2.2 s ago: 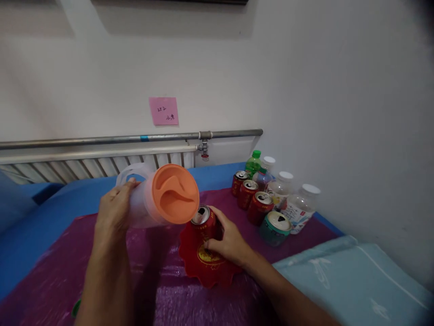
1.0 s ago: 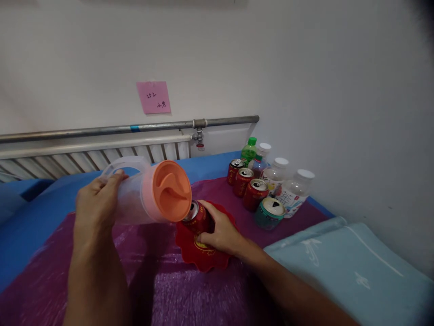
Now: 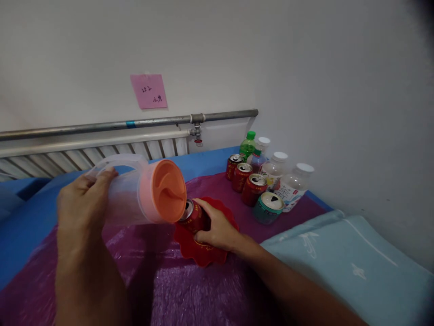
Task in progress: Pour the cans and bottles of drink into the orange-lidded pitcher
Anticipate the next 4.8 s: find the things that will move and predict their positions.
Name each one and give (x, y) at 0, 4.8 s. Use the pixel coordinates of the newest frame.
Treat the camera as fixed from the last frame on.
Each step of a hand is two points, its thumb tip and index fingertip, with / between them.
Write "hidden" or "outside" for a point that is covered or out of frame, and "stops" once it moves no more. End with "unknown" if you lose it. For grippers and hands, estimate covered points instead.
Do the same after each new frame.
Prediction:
red drink can: (193, 217) (200, 202)
right hand: (196, 234)/(189, 200) (200, 220)/(200, 187)

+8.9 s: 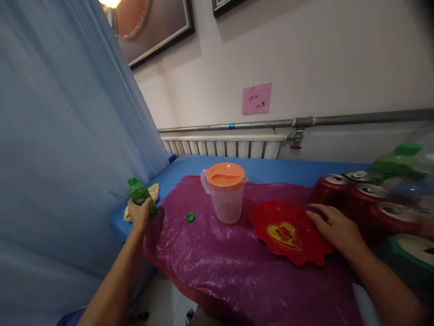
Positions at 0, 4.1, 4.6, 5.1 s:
clear pitcher with orange lid: (227, 193) hidden hidden (221, 163)
uncapped green tea bottle: (142, 198) (304, 213) (302, 212) (307, 210)
right hand: (309, 208)/(308, 209) (293, 210)/(306, 194) (292, 211)/(304, 192) (299, 215)/(311, 191)

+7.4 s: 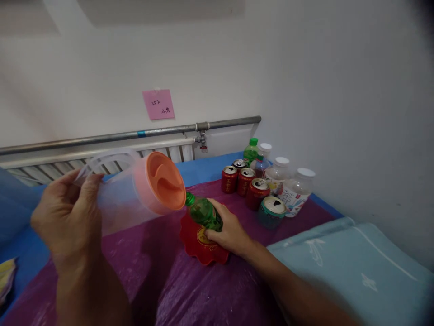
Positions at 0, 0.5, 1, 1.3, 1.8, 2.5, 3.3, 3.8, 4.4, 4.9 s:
clear pitcher with orange lid: hidden hidden (140, 189) (160, 186) (180, 183) (206, 179) (209, 171) (189, 169) (164, 170) (156, 172)
uncapped green tea bottle: (205, 213) (203, 216) (204, 213) (215, 211) (226, 206) (237, 198) (239, 196) (229, 200) (218, 200) (214, 203)
right hand: (209, 229)/(203, 200) (208, 232)/(200, 201) (206, 232)/(201, 200) (216, 223)/(212, 199) (229, 208)/(224, 191) (242, 200)/(238, 187) (244, 199)/(239, 186) (230, 204)/(230, 187) (215, 214)/(219, 186) (212, 218)/(215, 188)

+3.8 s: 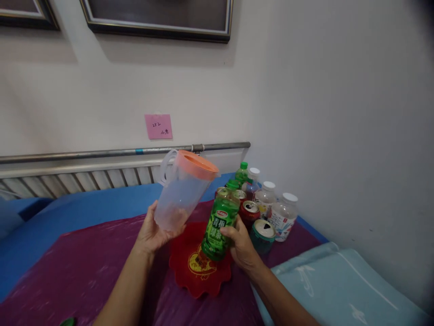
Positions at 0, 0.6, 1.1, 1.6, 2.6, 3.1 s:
clear pitcher with orange lid: (184, 189) (159, 189) (151, 191) (146, 193) (139, 192) (136, 193)
uncapped green tea bottle: (220, 222) (210, 222) (206, 225) (203, 227) (201, 227) (200, 228)
left hand: (161, 201)/(174, 200) (127, 196)/(135, 192) (112, 194)/(123, 191) (104, 192)/(118, 189) (94, 191)/(107, 188) (89, 190)/(104, 188)
right hand: (221, 227)/(222, 209) (207, 237)/(211, 207) (204, 241)/(207, 209) (201, 244)/(203, 212) (199, 246)/(202, 213) (199, 247)/(201, 214)

